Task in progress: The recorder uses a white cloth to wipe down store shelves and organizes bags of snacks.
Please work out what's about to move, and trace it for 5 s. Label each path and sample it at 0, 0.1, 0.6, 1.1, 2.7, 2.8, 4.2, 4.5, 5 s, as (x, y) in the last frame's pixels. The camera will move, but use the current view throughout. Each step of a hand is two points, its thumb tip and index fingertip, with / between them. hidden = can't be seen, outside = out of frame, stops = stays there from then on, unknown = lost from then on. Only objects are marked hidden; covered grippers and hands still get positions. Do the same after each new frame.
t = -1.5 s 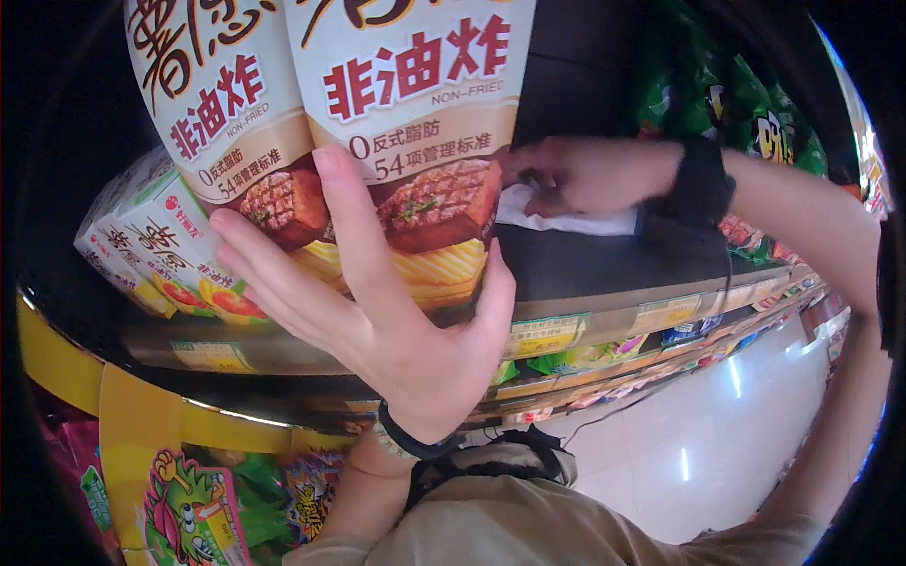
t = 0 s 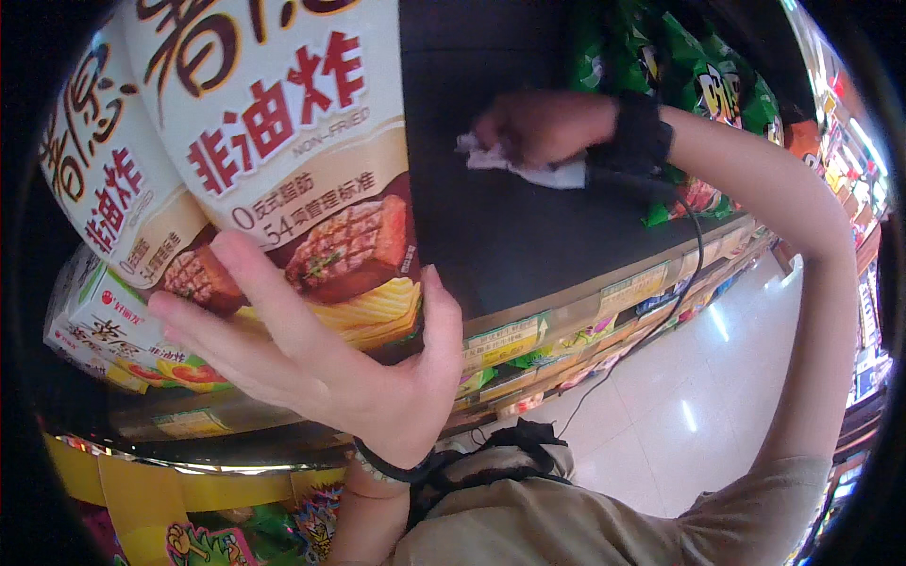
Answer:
white cloth: (517, 161) (520, 189) (507, 123) (541, 176) (531, 262) (518, 266) hidden hidden hidden
left hand: (399, 271)/(218, 226) (385, 274)/(198, 235) (396, 273)/(217, 232) (401, 261)/(237, 214) (421, 257)/(241, 203) (408, 265)/(230, 218) unknown
right hand: (521, 161)/(501, 152) (531, 191)/(504, 176) (500, 140)/(477, 118) (581, 178)/(543, 180) (531, 267)/(494, 255) (544, 274)/(508, 267) (727, 371)/(724, 324) (801, 273)/(794, 245) (825, 278)/(819, 253)

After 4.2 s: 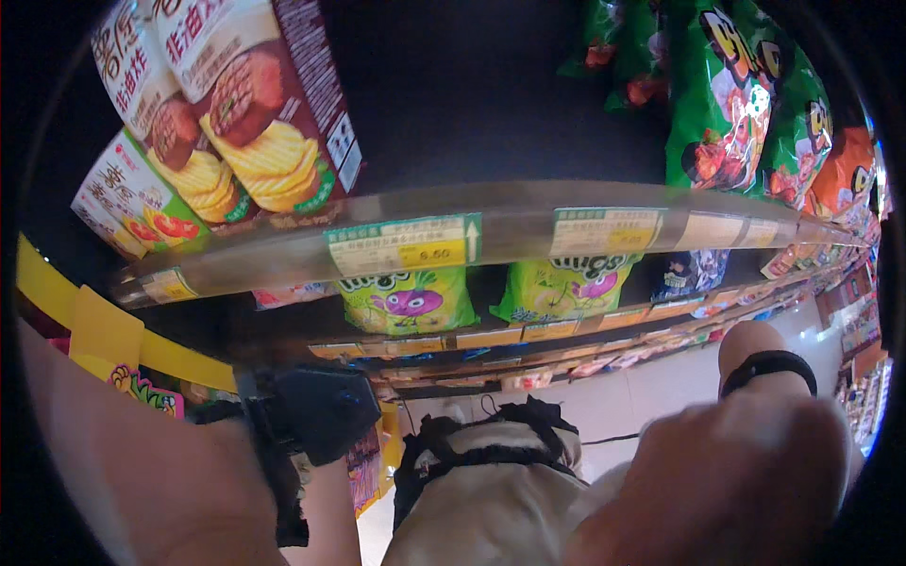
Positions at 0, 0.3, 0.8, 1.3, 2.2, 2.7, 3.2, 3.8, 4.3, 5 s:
white cloth: hidden hidden hidden (874, 290) (880, 264) hidden hidden (753, 150) (865, 406) (870, 381)
green potato snack bag: (719, 99) (719, 99) (719, 99) (719, 99) (719, 99) (719, 99) (719, 99) (713, 63) (686, 64) (726, 77)
right hand: (714, 349)/(720, 282) (838, 278)/(834, 244) (862, 310)/(860, 280) (862, 271)/(855, 234) (863, 289)/(856, 241) (866, 277)/(856, 219) unknown

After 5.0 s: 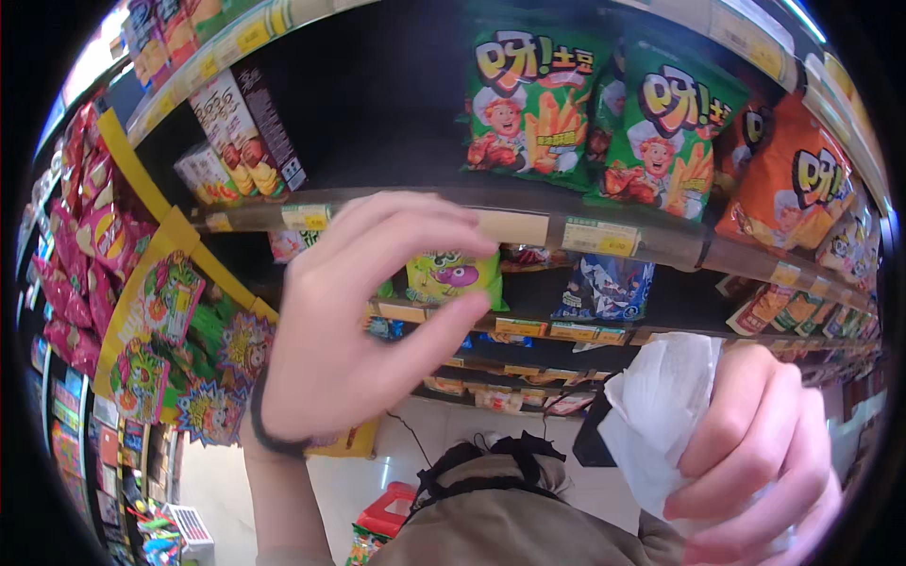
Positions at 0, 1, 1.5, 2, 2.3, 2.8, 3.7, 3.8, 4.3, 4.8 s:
white cloth: (662, 417) (487, 509) (432, 549) (432, 556) (432, 560) (407, 512) (479, 217) (464, 192) (453, 90) (477, 96)
green potato snack bag: hidden outside outside outside outside (377, 545) (346, 195) (339, 177) (355, 90) (413, 70)
left hand: (457, 299)/(467, 250) outside outside (444, 565)/(454, 555) outside (412, 565)/(380, 560) (327, 273)/(306, 222) (313, 234)/(306, 195) (335, 100)/(342, 76) (390, 88)/(393, 67)
right hand: (719, 549)/(727, 555) (486, 521)/(467, 514) (438, 555)/(430, 551) (422, 562)/(405, 555) outside/(429, 560) (404, 531)/(392, 507) (429, 217)/(431, 175) (416, 190)/(421, 161) (415, 74)/(446, 69) (427, 72)/(462, 56)

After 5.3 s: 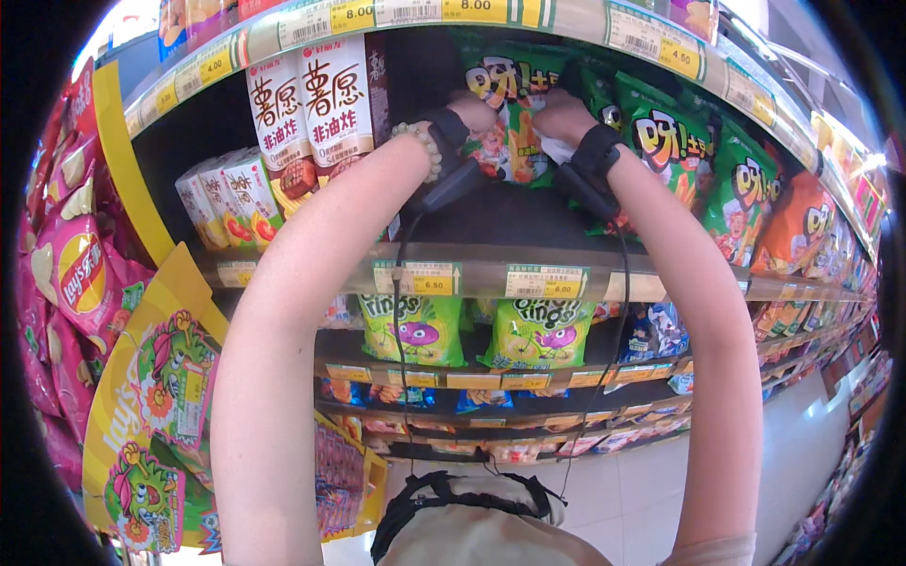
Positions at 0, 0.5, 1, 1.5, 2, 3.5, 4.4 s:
white cloth: (555, 147) (561, 151) (670, 290) (782, 397) (778, 406) outside outside
left hand: (486, 131)/(491, 125) (512, 124)/(508, 136) (568, 238)/(534, 166) (713, 428)/(714, 365) (713, 497)/(706, 450) outside outside
right hand: (524, 118)/(539, 108) (524, 122)/(537, 114) (648, 293)/(648, 208) (771, 403)/(773, 386) (773, 417)/(763, 412) outside outside

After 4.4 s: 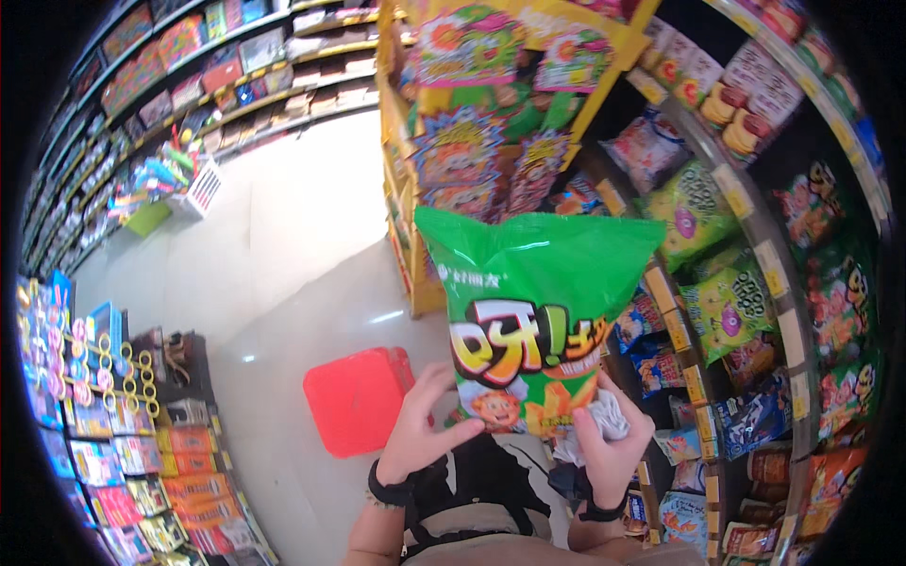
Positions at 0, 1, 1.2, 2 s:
white cloth: (602, 422) (792, 369) (808, 330) (816, 257)
green potato snack bag: (535, 323) (797, 268) (803, 246) (817, 218)
left hand: (482, 422)/(469, 371) (746, 314)/(747, 263) (770, 258)/(760, 224) (779, 210)/(791, 197)
right hand: (572, 412)/(595, 371) (783, 351)/(798, 331) (804, 311)/(814, 291) (810, 248)/(822, 259)

